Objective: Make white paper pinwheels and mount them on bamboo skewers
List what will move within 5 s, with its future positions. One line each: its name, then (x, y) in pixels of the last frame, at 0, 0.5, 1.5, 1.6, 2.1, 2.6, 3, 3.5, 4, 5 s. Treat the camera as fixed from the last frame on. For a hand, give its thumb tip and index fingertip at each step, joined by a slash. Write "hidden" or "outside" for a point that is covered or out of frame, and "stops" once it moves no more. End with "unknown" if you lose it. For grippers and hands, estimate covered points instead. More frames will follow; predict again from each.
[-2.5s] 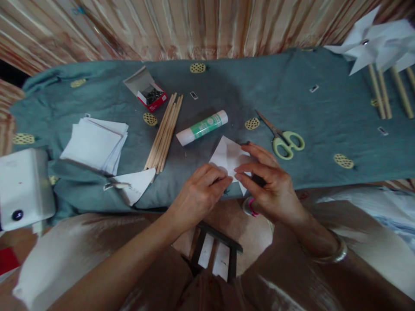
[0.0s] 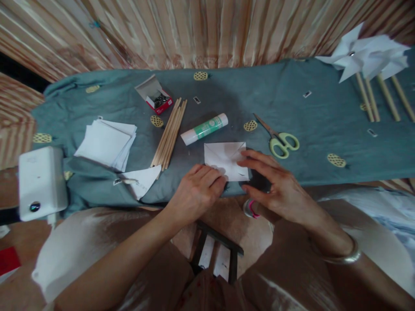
left hand: (225, 184)/(225, 183) (223, 188)/(224, 187) (225, 190)/(224, 188) (225, 190)/(225, 187) (228, 191)/(230, 187) (228, 191)/(230, 188) (229, 191)/(229, 188) (229, 191)/(230, 188) (229, 192)/(229, 190) (228, 191)/(228, 191)
right hand: (246, 184)/(236, 166) (241, 177)/(238, 179) (233, 173)/(231, 173) (233, 173)/(231, 173) (234, 172)/(231, 174) (232, 172)/(231, 175) (238, 177)/(239, 177) (237, 176)/(236, 179) (236, 175)/(236, 179) (231, 183)/(218, 174)

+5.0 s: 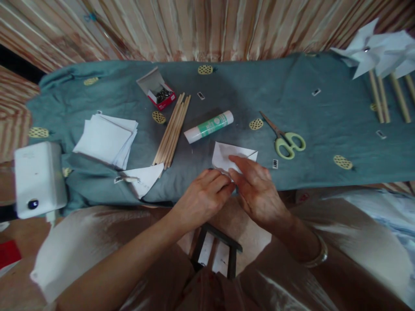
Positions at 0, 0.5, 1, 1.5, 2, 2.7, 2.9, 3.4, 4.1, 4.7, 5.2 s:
white paper square folded into a pinwheel: (232, 162) (232, 163) (231, 163) (228, 163) (235, 172) (233, 172) stops
left hand: (232, 191)/(231, 192) (232, 191)/(231, 189) (218, 179)/(223, 175) (229, 186)/(229, 181) (226, 192)/(228, 189) (228, 195)/(229, 193) (229, 196)/(238, 188) (231, 197)/(236, 193) (233, 197)/(237, 193) stops
right hand: (235, 184)/(222, 174) (251, 172)/(235, 160) (253, 170)/(244, 159) (247, 177)/(238, 168) (251, 190)/(245, 183) (244, 185)/(241, 187) (243, 183)/(240, 185) (243, 181)/(239, 183) (242, 180)/(239, 180) (242, 179)/(238, 179) (241, 181)/(234, 176)

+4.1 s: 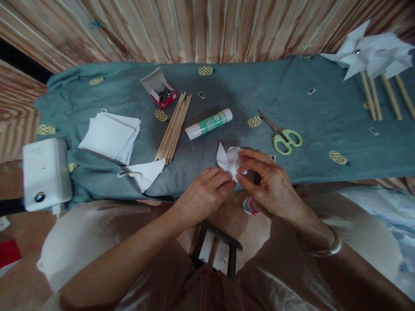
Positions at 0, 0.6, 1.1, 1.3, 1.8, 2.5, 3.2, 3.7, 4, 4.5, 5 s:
left hand: (232, 190)/(236, 187) (233, 190)/(237, 189) (233, 192)/(236, 189) (233, 191)/(237, 190) (233, 190)/(233, 189) (222, 180)/(227, 178) (233, 188)/(234, 183) (232, 184)/(229, 186) (231, 186)/(228, 187) (231, 187)/(233, 182) (232, 188)/(231, 185)
right hand: (241, 175)/(238, 174) (241, 174)/(236, 173) (239, 175)/(233, 171) (239, 175)/(232, 170) (235, 183)/(222, 173) (252, 166)/(244, 155) (254, 174)/(244, 166) (258, 179)/(247, 170) (249, 183)/(244, 181) (242, 174)/(239, 175) (239, 172)/(236, 172)

